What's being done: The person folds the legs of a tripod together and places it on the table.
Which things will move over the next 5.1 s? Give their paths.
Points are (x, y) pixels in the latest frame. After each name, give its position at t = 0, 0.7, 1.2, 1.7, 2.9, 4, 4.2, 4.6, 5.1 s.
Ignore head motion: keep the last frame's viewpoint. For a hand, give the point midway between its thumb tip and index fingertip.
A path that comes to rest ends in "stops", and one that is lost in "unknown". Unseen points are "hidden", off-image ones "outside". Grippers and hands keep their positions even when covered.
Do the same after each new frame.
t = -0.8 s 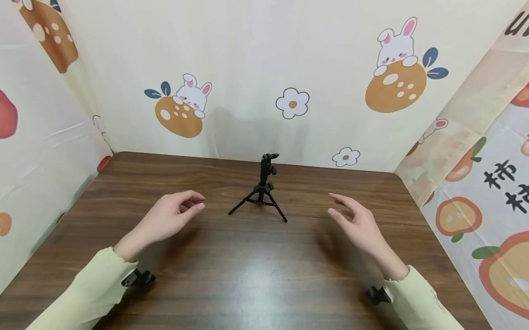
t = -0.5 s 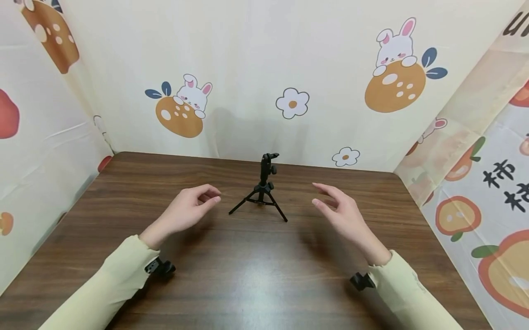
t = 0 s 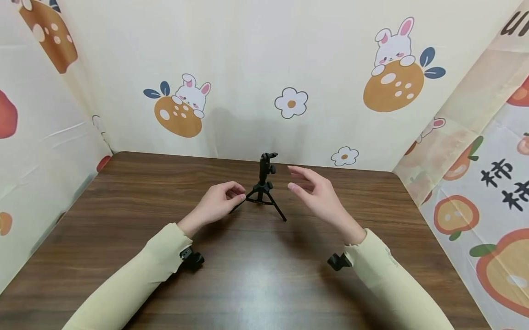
left hand: (244, 195) (251, 197) (251, 197) (253, 195) (255, 189) (255, 193) stops
right hand: (289, 176) (269, 154) (261, 158) (261, 157) (263, 153) (271, 193) (269, 200) (263, 209) (263, 214)

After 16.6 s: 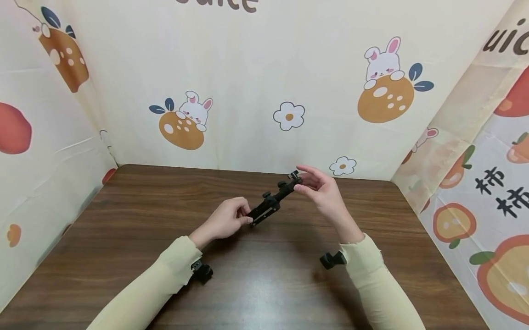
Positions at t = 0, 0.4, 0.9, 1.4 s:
black mini tripod: (274, 200) (269, 200) (266, 203) (265, 208)
left hand: (249, 219) (243, 207) stops
right hand: (296, 177) (300, 189) (298, 200) (294, 208)

